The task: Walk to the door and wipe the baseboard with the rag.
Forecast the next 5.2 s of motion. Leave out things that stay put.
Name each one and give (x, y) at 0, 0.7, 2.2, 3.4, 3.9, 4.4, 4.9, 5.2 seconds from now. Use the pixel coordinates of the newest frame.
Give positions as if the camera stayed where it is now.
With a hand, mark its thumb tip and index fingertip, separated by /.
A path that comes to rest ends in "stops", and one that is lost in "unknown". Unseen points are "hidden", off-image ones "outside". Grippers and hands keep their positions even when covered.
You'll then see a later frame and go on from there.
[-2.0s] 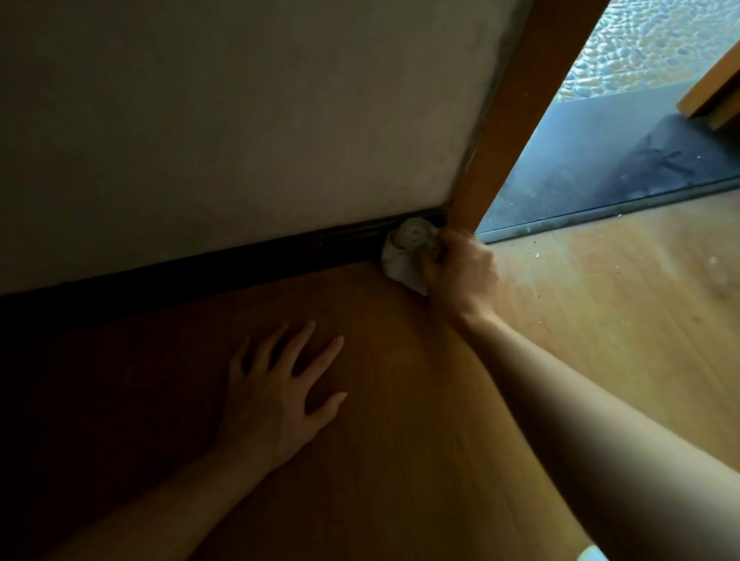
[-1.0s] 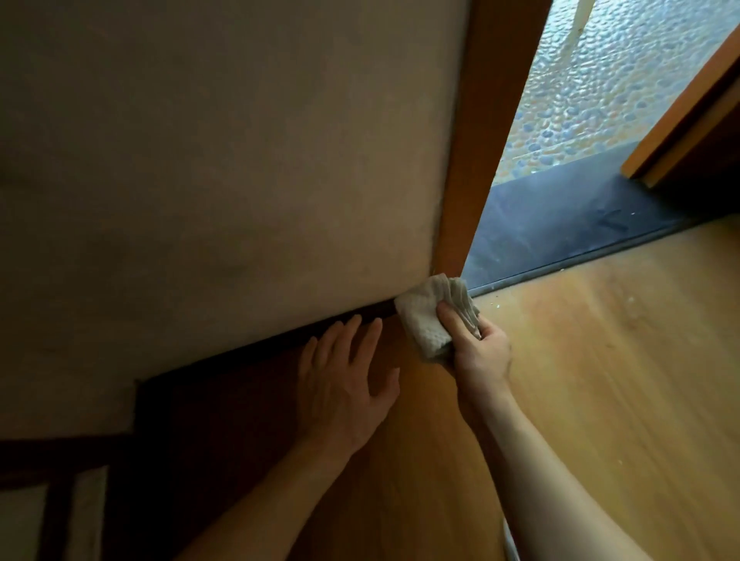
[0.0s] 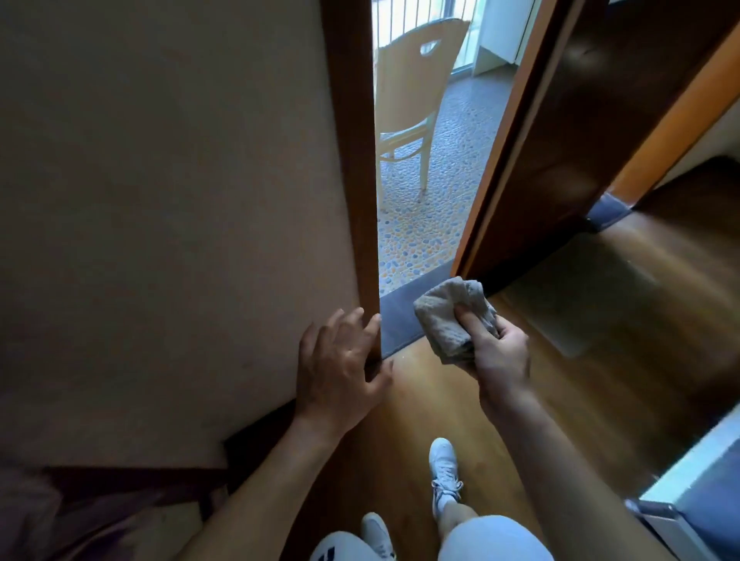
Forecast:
folded gray rag: (452, 318) (718, 322) outside outside outside outside outside outside
left hand: (386, 363)/(375, 322) (611, 324)/(598, 286) outside outside outside outside outside outside
right hand: (457, 309)/(455, 313) (734, 316)/(717, 325) outside outside outside outside outside outside

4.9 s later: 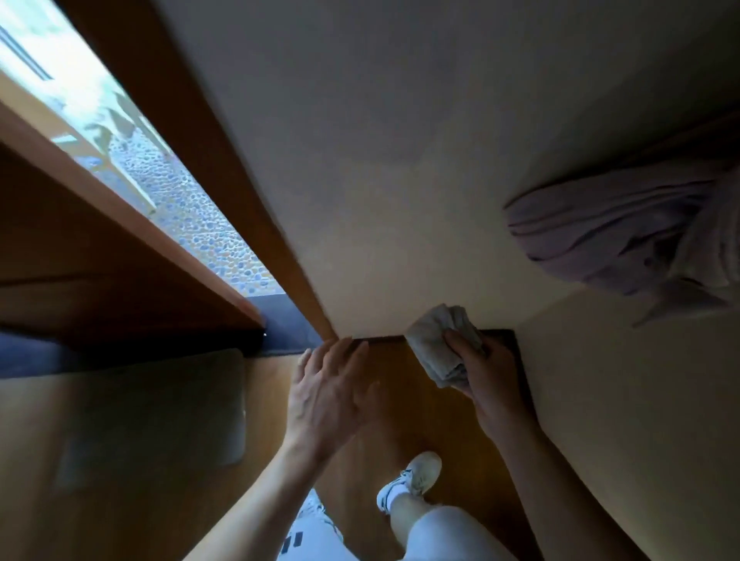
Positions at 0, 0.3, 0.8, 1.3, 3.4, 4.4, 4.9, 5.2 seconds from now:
folded gray rag: (442, 344) (384, 345) (364, 359) (360, 367) (362, 353) (372, 351) (383, 350) (382, 350)
left hand: (374, 386)/(361, 351) (317, 408)/(306, 374) (343, 397)/(336, 379) (348, 396)/(343, 380) stops
right hand: (446, 334)/(443, 332) (383, 336)/(389, 328) (363, 358)/(364, 353) (358, 368)/(360, 364) (364, 353)/(368, 354) (375, 352)/(379, 351) (386, 351)/(389, 354) (384, 351)/(387, 352)

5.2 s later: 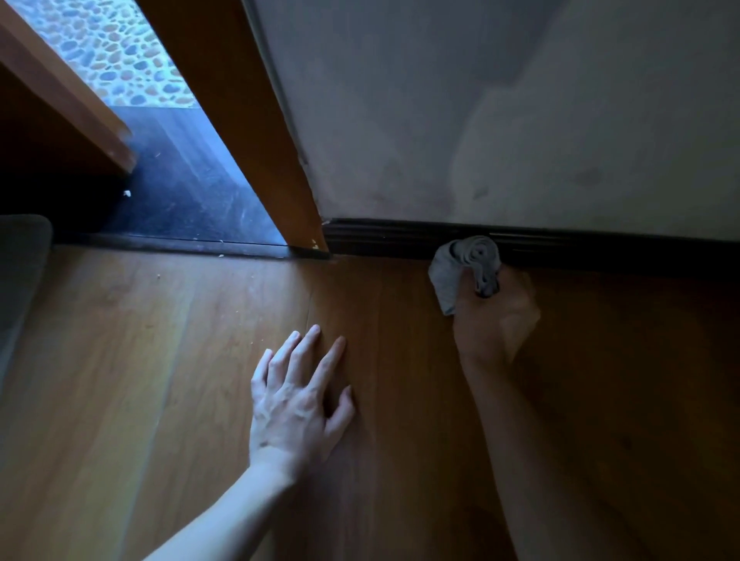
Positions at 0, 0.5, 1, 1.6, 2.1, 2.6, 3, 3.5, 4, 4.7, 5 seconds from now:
folded gray rag: (462, 270) (397, 265) (493, 271) (474, 272) (512, 272) (487, 269) (491, 270) (569, 275) (514, 271) (597, 276) (586, 275)
left hand: (344, 390)/(337, 343) (343, 393)/(337, 344) (415, 390)/(410, 337) (421, 395)/(412, 347) (447, 385)/(441, 338) (450, 385)/(441, 342) (450, 383)/(440, 340) (454, 382)/(442, 339) (454, 382)/(444, 339) (497, 381)/(486, 332) (499, 379)/(488, 329)
right hand: (469, 272)/(478, 277) (402, 269)/(414, 267) (503, 274)/(507, 283) (485, 274)/(492, 280) (524, 276)/(525, 291) (501, 270)/(505, 276) (504, 271)/(509, 280) (583, 279)/(586, 290) (528, 277)/(531, 285) (613, 280)/(614, 290) (603, 280)/(604, 290)

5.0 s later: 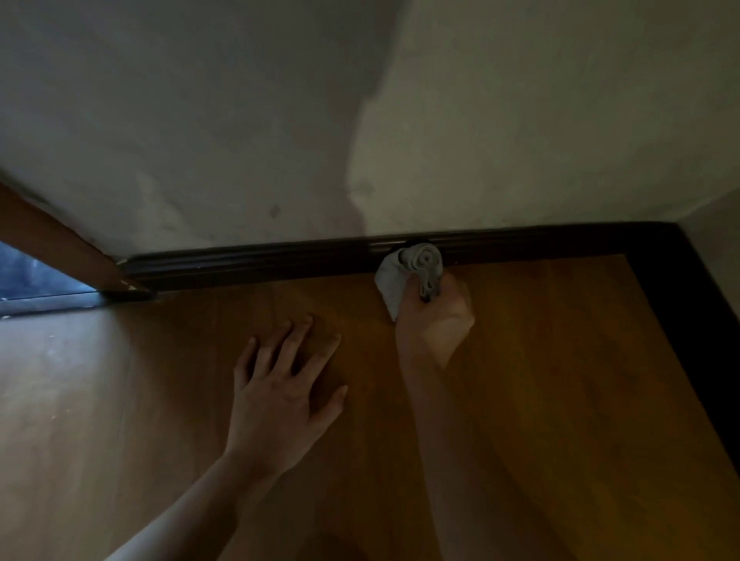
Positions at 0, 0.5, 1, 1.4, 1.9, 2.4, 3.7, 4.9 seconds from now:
folded gray rag: (407, 275) (442, 273) (405, 275) (487, 267) (484, 269) (436, 275) (500, 268) (531, 266)
left hand: (342, 392)/(332, 342) (341, 391)/(330, 342) (341, 389)/(329, 343) (342, 389)/(333, 342) (344, 388)/(333, 342) (347, 387)/(341, 335) (413, 371)/(418, 331) (432, 375)/(440, 333)
right hand: (420, 278)/(424, 286) (456, 274)/(460, 285) (419, 279)/(423, 285) (507, 272)/(507, 282) (500, 275)/(499, 286) (450, 280)/(451, 289) (514, 277)/(517, 282) (546, 274)/(551, 280)

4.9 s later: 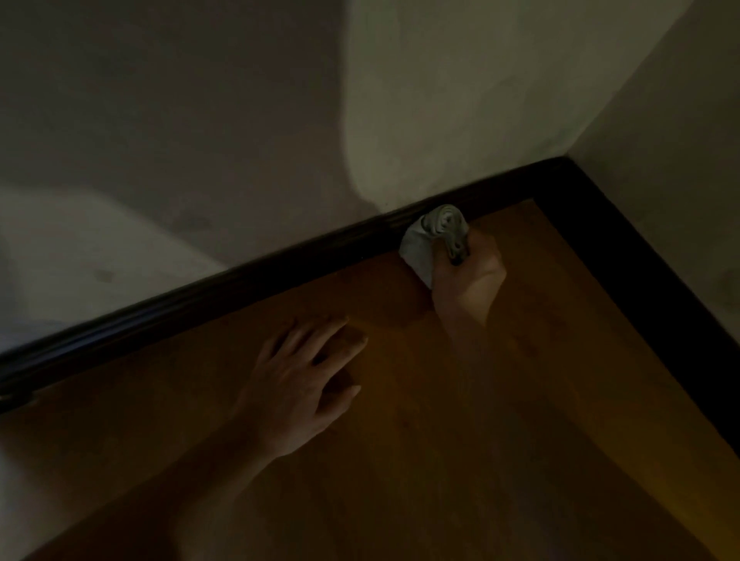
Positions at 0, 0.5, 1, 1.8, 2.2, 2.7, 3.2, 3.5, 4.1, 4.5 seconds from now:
folded gray rag: (432, 241) (469, 228) (461, 231) (474, 226) (490, 218) (517, 207) (512, 209) (541, 197) (496, 223) outside
left hand: (357, 387)/(359, 339) (357, 389)/(360, 339) (356, 390)/(360, 340) (357, 389)/(360, 342) (360, 386)/(358, 343) (415, 365)/(419, 320) (416, 352)/(421, 310) (430, 350)/(447, 300) (449, 354)/(478, 320) (468, 350)/(499, 326)
right hand: (449, 246)/(455, 249) (488, 231)/(492, 242) (477, 235)/(480, 245) (491, 227)/(498, 228) (508, 220)/(511, 227) (538, 208)/(543, 208) (530, 214)/(535, 210) (561, 208)/(554, 212) (502, 219)/(505, 227) outside

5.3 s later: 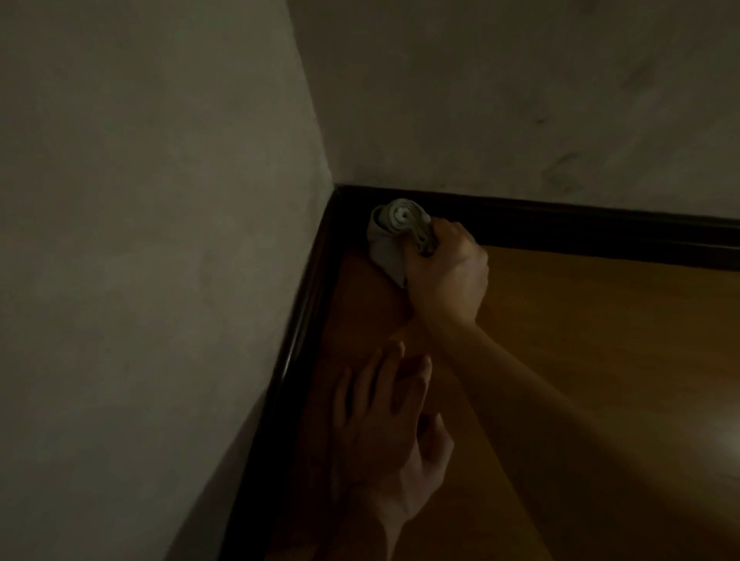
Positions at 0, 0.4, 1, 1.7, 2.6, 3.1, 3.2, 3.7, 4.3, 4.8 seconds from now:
folded gray rag: (399, 236) (429, 239) (464, 244) (447, 243) (515, 248) (473, 243) (464, 243) (539, 251) stops
left hand: (438, 425)/(429, 364) (435, 426)/(428, 364) (432, 423)/(427, 365) (434, 423)/(428, 364) (430, 417)/(427, 361) (422, 420)/(425, 364) (421, 421)/(424, 363) (427, 418)/(425, 361) (427, 422)/(425, 359) (433, 421)/(433, 362)
right hand: (410, 235)/(420, 237) (440, 239)/(452, 248) (479, 245)/(489, 251) (457, 241)/(472, 243) (528, 249)/(544, 255) (484, 243)/(499, 257) (475, 241)/(492, 254) (558, 252)/(570, 255) (560, 249)/(563, 252) (558, 257)/(569, 261)

